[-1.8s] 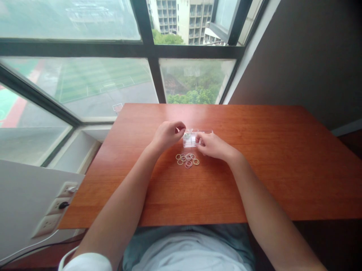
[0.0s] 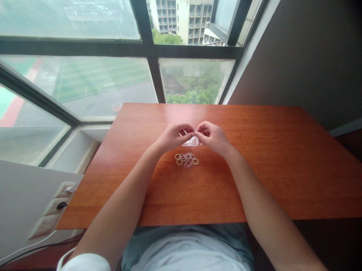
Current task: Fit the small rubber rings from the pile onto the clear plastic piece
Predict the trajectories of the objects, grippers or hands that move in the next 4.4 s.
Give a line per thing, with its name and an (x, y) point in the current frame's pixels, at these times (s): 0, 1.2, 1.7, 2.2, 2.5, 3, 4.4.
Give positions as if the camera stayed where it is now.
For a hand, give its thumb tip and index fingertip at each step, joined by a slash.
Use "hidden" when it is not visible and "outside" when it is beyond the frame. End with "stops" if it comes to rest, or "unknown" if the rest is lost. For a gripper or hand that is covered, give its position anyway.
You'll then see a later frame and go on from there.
left hand: (195, 134)/(195, 136) (180, 128)/(182, 128) (180, 128)/(182, 128) (180, 128)/(182, 129) (181, 129)/(182, 129) (182, 131)/(183, 131) (182, 134)/(183, 134)
right hand: (193, 133)/(198, 134) (195, 136)/(197, 137) (195, 149)/(192, 149) (190, 161)/(187, 157) (193, 152)/(192, 154) stops

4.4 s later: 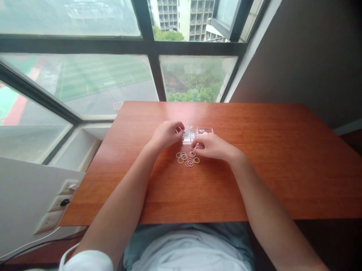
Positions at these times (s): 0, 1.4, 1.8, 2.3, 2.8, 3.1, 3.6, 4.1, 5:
left hand: (182, 132)/(184, 132) (195, 132)/(195, 133) (186, 124)/(187, 126) (188, 127)/(190, 127) (186, 127)/(188, 127) (185, 127)/(188, 127) (185, 128)/(188, 128) (186, 129)/(188, 129) (189, 133)/(192, 133)
right hand: (197, 151)/(193, 151) (198, 132)/(199, 131) (200, 132)/(199, 132) (200, 134)/(197, 134) (196, 143)/(192, 143) (195, 146)/(190, 147) (197, 149)/(190, 151) (195, 151)/(190, 153) (194, 135)/(193, 135)

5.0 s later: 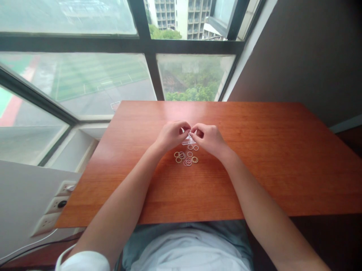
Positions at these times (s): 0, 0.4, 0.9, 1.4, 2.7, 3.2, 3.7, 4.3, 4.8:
pale pink rubber ring: (196, 148) (196, 148) (196, 148) (196, 148) (196, 148) (196, 147) (196, 126) (195, 128) (193, 128)
left hand: (188, 132)/(190, 133) (190, 131)/(191, 133) (190, 133)/(192, 134) (186, 129)/(187, 131) (183, 131)/(185, 130) (182, 129)/(185, 128) (185, 129)/(188, 128) (197, 128)/(195, 130) (192, 129)/(193, 130)
right hand: (192, 134)/(192, 135) (194, 132)/(194, 132) (195, 131)/(195, 131) (193, 132)/(192, 132) (198, 141)/(195, 143) (199, 149)/(198, 152) (198, 130)/(197, 130) (198, 132)/(194, 130) (197, 132)/(194, 129)

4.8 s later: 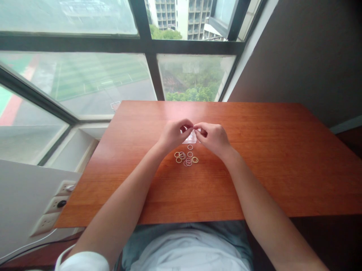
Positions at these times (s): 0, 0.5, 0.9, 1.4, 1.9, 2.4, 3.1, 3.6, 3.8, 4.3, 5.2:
white rubber ring: (190, 147) (190, 147) (190, 147) (191, 147) (194, 127) (195, 128) (195, 126) hidden hidden hidden hidden
left hand: (192, 130)/(193, 130) (187, 128)/(188, 127) (184, 127)/(186, 126) (185, 127)/(188, 127) (186, 128)/(189, 128) (191, 131)/(196, 129) (193, 130)/(193, 130) (189, 126)/(188, 128) (187, 125)/(186, 126) (187, 128)/(188, 127) (184, 126)/(186, 126)
right hand: (197, 132)/(194, 129) (199, 129)/(197, 128) (196, 139)/(192, 139) (195, 149)/(195, 151) (197, 132)/(195, 131) (196, 132)/(196, 131) (199, 130)/(200, 130) (196, 134)/(194, 134) (195, 136)/(194, 136) (198, 135)/(196, 135) (194, 152)/(193, 154)

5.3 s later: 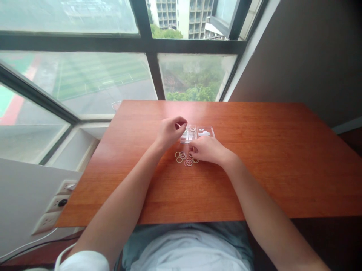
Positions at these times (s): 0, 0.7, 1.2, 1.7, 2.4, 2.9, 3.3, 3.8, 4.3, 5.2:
pale rubber ring: (191, 154) (197, 127) (195, 128) hidden hidden hidden hidden hidden hidden hidden
left hand: (185, 126)/(187, 126) (197, 128)/(195, 132) (193, 129)/(193, 131) (190, 128)/(190, 129) (187, 127)/(189, 128) (185, 127)/(187, 127) (184, 127)/(186, 127) (185, 127)/(187, 127) (185, 128)/(187, 128) (191, 127)/(191, 129)
right hand: (194, 152)/(193, 154) (199, 129)/(199, 129) (199, 132)/(197, 131) (193, 148)/(192, 152) (196, 149)/(194, 152) (199, 139)/(196, 141) (191, 157)/(186, 159) (195, 153)/(189, 155) (193, 159)/(193, 163) (198, 130)/(197, 130)

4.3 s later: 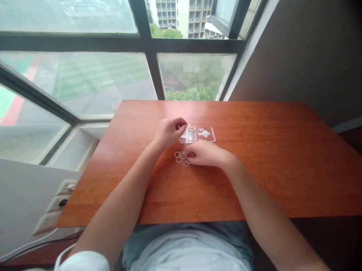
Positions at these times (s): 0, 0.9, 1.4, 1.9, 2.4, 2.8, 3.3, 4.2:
left hand: (185, 127)/(187, 127) (190, 127)/(190, 129) (196, 131)/(196, 133) (185, 128)/(188, 126) (182, 127)/(184, 126) (183, 130)/(185, 129) stops
right hand: (192, 159)/(192, 163) (198, 130)/(197, 130) (198, 129)/(197, 129) (200, 130)/(198, 129) (199, 132)/(198, 132) (201, 137)/(198, 135) (199, 141)/(196, 142) (197, 155)/(195, 158)

